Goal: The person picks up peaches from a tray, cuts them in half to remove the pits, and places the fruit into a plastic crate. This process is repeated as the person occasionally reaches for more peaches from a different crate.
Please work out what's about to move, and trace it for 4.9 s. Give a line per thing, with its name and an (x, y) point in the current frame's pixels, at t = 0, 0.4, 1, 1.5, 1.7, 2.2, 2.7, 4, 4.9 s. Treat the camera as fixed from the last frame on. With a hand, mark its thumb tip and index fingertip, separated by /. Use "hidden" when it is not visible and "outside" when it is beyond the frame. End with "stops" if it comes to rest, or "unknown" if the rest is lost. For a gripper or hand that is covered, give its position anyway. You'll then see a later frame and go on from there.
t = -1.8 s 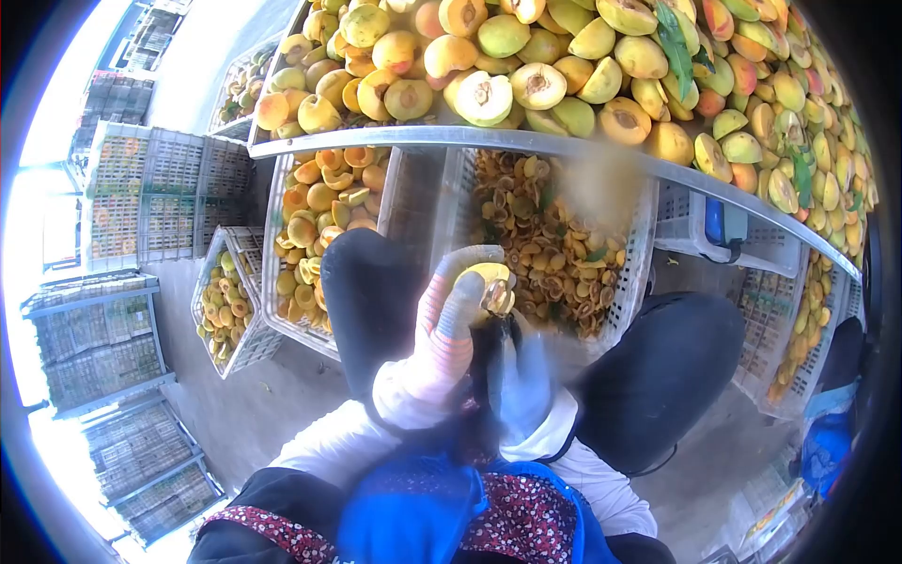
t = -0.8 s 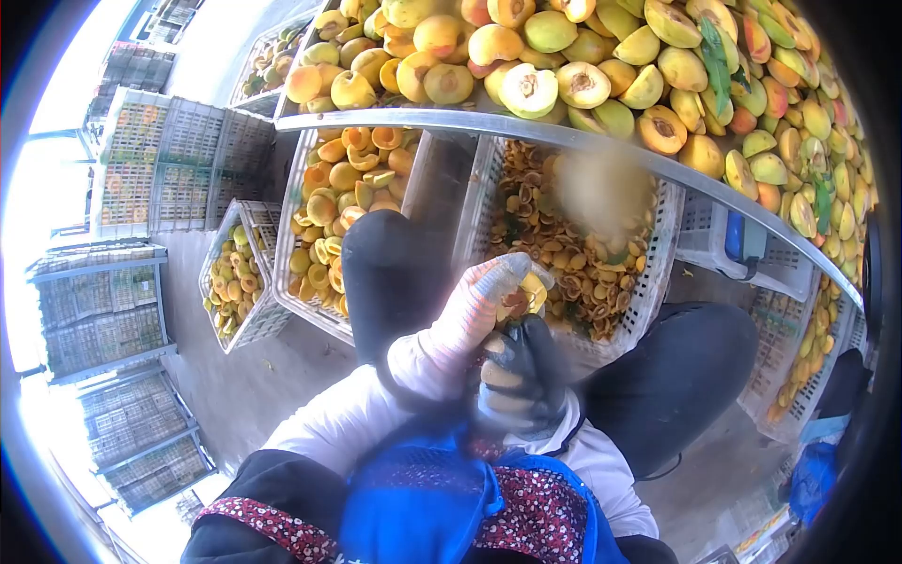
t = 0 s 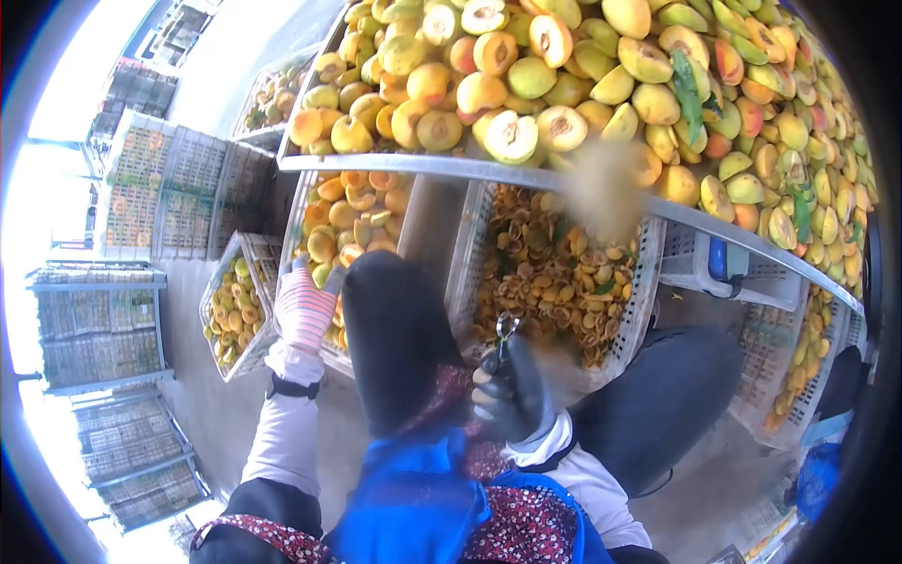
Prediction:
metal pitting tool: (505, 333) (530, 315) (563, 293) (513, 330) (515, 331) (505, 348) (507, 360) (560, 311) (507, 357)
pale green-yellow peach half: (510, 135) (523, 130) (511, 310) (510, 315) (511, 315) (499, 328) (499, 330) (506, 318) (504, 330)
left hand: (334, 263)/(316, 251) (540, 150)/(522, 106) (511, 292)/(525, 287) (495, 297)/(513, 293) (500, 297)/(515, 292) (500, 307)/(509, 319) (506, 311)/(512, 319) (502, 315)/(498, 299) (508, 310)/(518, 314)
right hand: (517, 341)/(492, 367) (537, 329)/(506, 348) (529, 320)/(526, 313) (510, 353)/(521, 346) (509, 356)/(519, 346) (495, 370)/(506, 345) (495, 377)/(510, 352) (512, 341)/(528, 326) (502, 379)/(504, 359)

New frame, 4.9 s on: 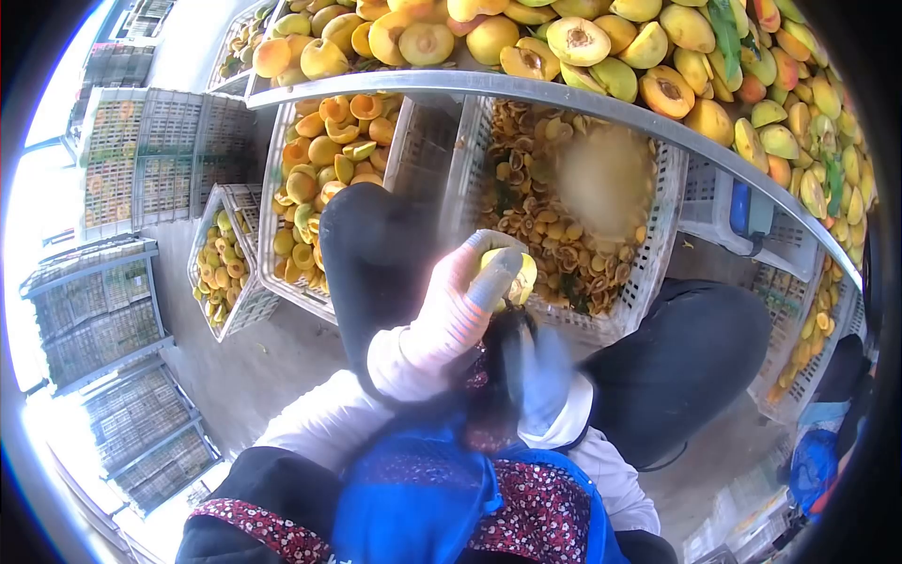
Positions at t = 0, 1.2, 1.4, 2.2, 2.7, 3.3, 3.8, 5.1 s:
metal pitting tool: (513, 307) (502, 311) (542, 285) (505, 298) (505, 287) (514, 287) (525, 254) (513, 269)
pale green-yellow peach half: (510, 276) (511, 281) (484, 277) hidden hidden hidden hidden hidden
yellow-green peach half: (426, 44) (426, 44) (426, 44) hidden hidden hidden hidden (504, 251)
left hand: (516, 252)/(528, 257) (503, 245)/(538, 257) (468, 246)/(499, 252) (299, 156)/(290, 149) (305, 262)/(293, 238) (301, 241)/(286, 232) (444, 43)/(426, 11) (505, 224)/(518, 224)
right hand: (507, 334)/(508, 311) (528, 305)/(502, 349) (561, 290)/(528, 315) (525, 300)/(493, 325) (508, 288)/(498, 313) (519, 286)/(498, 302) (523, 267)/(504, 276) (511, 315)/(527, 285)

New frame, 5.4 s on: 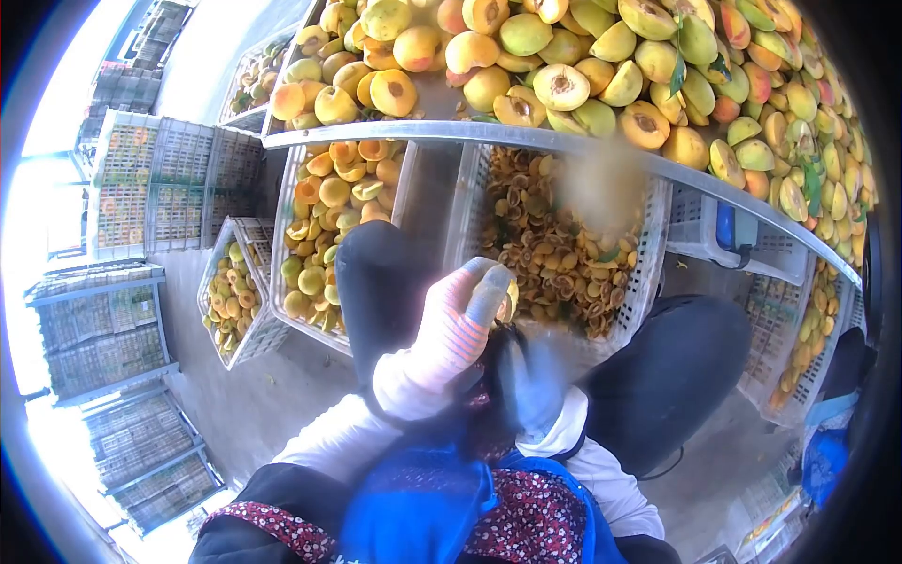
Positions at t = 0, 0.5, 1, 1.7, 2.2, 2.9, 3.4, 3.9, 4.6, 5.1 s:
metal pitting tool: (507, 323) (510, 317) (515, 311) (523, 302) (525, 275) (506, 287) (513, 310) (514, 278) (557, 258) (528, 259)
yellow-green peach half: (500, 295) (503, 302) (504, 304) (328, 234) hidden hidden hidden hidden hidden hidden
orange peach half: (393, 93) (393, 93) (393, 93) (393, 93) (428, 93) (500, 267) (517, 285) (315, 194) hidden hidden
yellow-orange peach half: hidden hidden hidden hidden hidden (378, 86) (378, 86) (378, 86) (415, 103) (487, 300)
left hand: (504, 275)/(515, 281) (497, 280)/(515, 279) (527, 288)/(529, 282) (320, 219)/(327, 214) (436, 93)/(412, 65) (494, 244)/(506, 241) (517, 262)/(530, 264) (330, 180)/(318, 174) (418, 97)/(397, 100) (505, 265)/(510, 273)
right hand: (501, 352)/(509, 329) (503, 355)/(507, 330) (521, 330)/(497, 367) (535, 311)/(515, 339) (538, 292)/(508, 321) (500, 312)/(499, 303) (530, 313)/(507, 351) (532, 294)/(508, 320) (544, 277)/(521, 291) (513, 304)/(517, 293)

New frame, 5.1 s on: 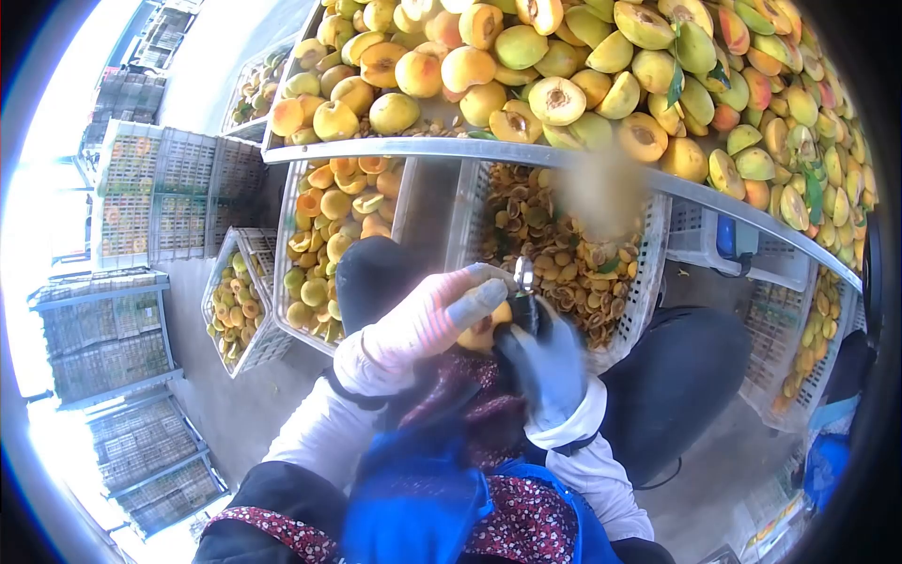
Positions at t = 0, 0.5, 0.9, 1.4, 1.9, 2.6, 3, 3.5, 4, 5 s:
metal pitting tool: (523, 278) (498, 321) (508, 320) (493, 331) (506, 327) (506, 346) (498, 341) (516, 322) (525, 304) (515, 314)
yellow-orange peach half: (482, 319) (495, 307) (503, 308) (489, 317) (501, 315) (500, 320) (506, 321) (393, 286) hidden hidden
large golden peach half: (335, 121) (335, 121) (335, 121) (335, 121) (335, 121) (335, 121) (335, 121) (335, 121) (334, 116) (485, 289)
left hand: (498, 286)/(505, 292) (471, 282)/(499, 278) (487, 289)/(508, 283) (495, 286)/(509, 304) (488, 285)/(509, 289) (504, 291)/(516, 306) (507, 296)/(523, 306) (373, 255)/(399, 259) (352, 118)/(316, 105) (481, 269)/(487, 252)
right hand: (508, 322)/(513, 311) (497, 356)/(507, 340) (507, 360)/(518, 330) (489, 361)/(497, 341) (501, 357)/(511, 331) (494, 372)/(500, 354) (507, 351)/(486, 375) (533, 332)/(512, 363) (525, 314)/(500, 340) (502, 340)/(498, 341)

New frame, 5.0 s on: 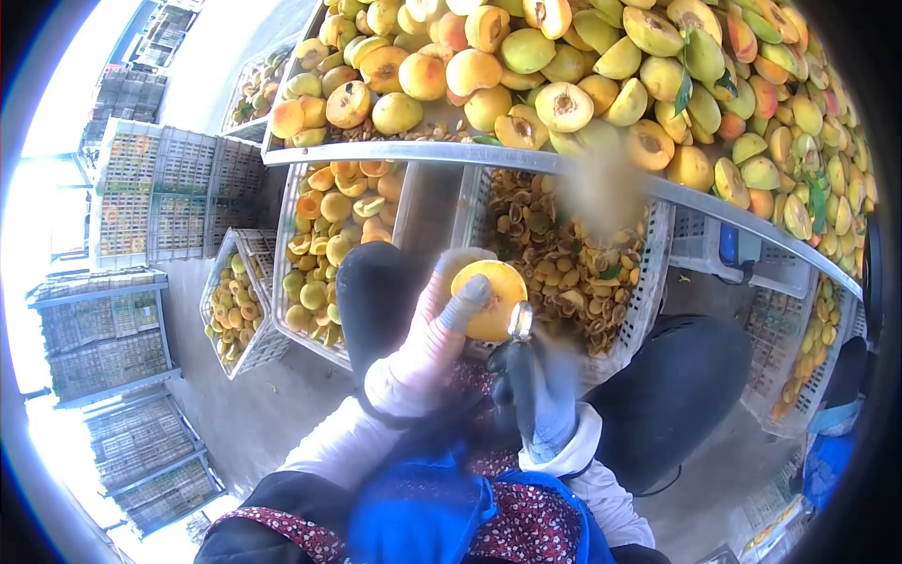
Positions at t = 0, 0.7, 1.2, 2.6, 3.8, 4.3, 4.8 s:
metal pitting tool: (520, 324) (515, 327) (515, 332) (506, 344) (513, 355) stops
large golden peach half: (489, 299) (500, 315) (504, 317) (497, 324) (512, 323) stops
left hand: (487, 281)/(492, 261) (499, 308)/(506, 274) (512, 306)/(513, 286) (517, 307)/(512, 299) (527, 329)/(524, 295) (527, 312)/(538, 291) (525, 324)/(538, 297)
right hand: (507, 351)/(502, 352) (513, 352)/(520, 339) (506, 366)/(514, 344) (500, 369)/(497, 361) (520, 350)/(498, 385) (529, 344)/(514, 380) (533, 348)/(504, 380)

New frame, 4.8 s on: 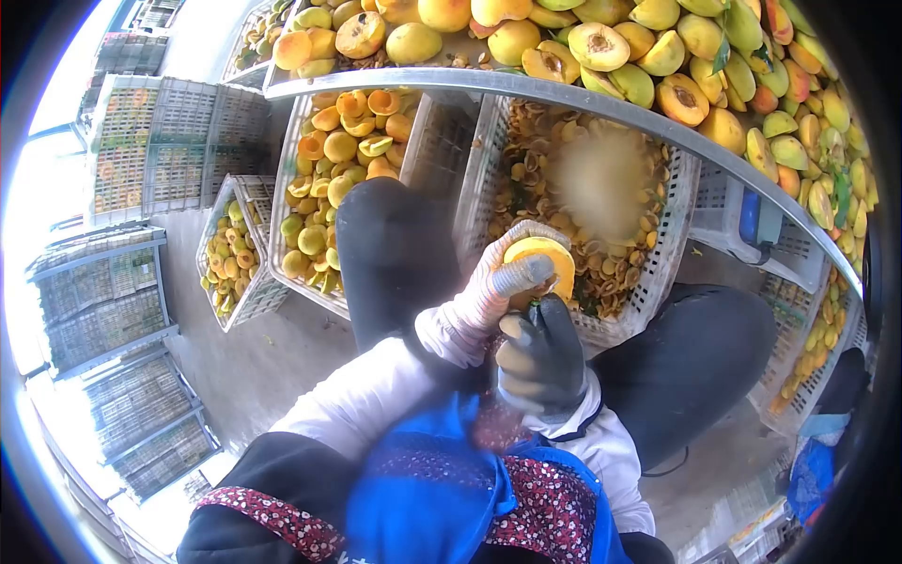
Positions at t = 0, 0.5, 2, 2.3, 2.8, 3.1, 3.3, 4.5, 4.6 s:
metal pitting tool: (537, 303) (539, 304) (560, 271) hidden hidden hidden hidden hidden hidden
large golden peach half: (540, 272) (543, 278) (477, 247) (351, 319) (305, 204) hidden hidden hidden hidden
left hand: (551, 267)/(563, 241) (542, 260)/(561, 250) (459, 219)/(495, 222) (354, 325)/(352, 277) (319, 206)/(306, 197) (386, 129)/(388, 95) (378, 105)/(379, 99) (404, 170)/(396, 143) (377, 155)/(364, 125)
right hand: (552, 298)/(522, 331) (556, 299)/(528, 336) (567, 285)/(536, 309) (559, 274)/(536, 300) (535, 272)/(523, 295) (549, 259)/(533, 278) stops

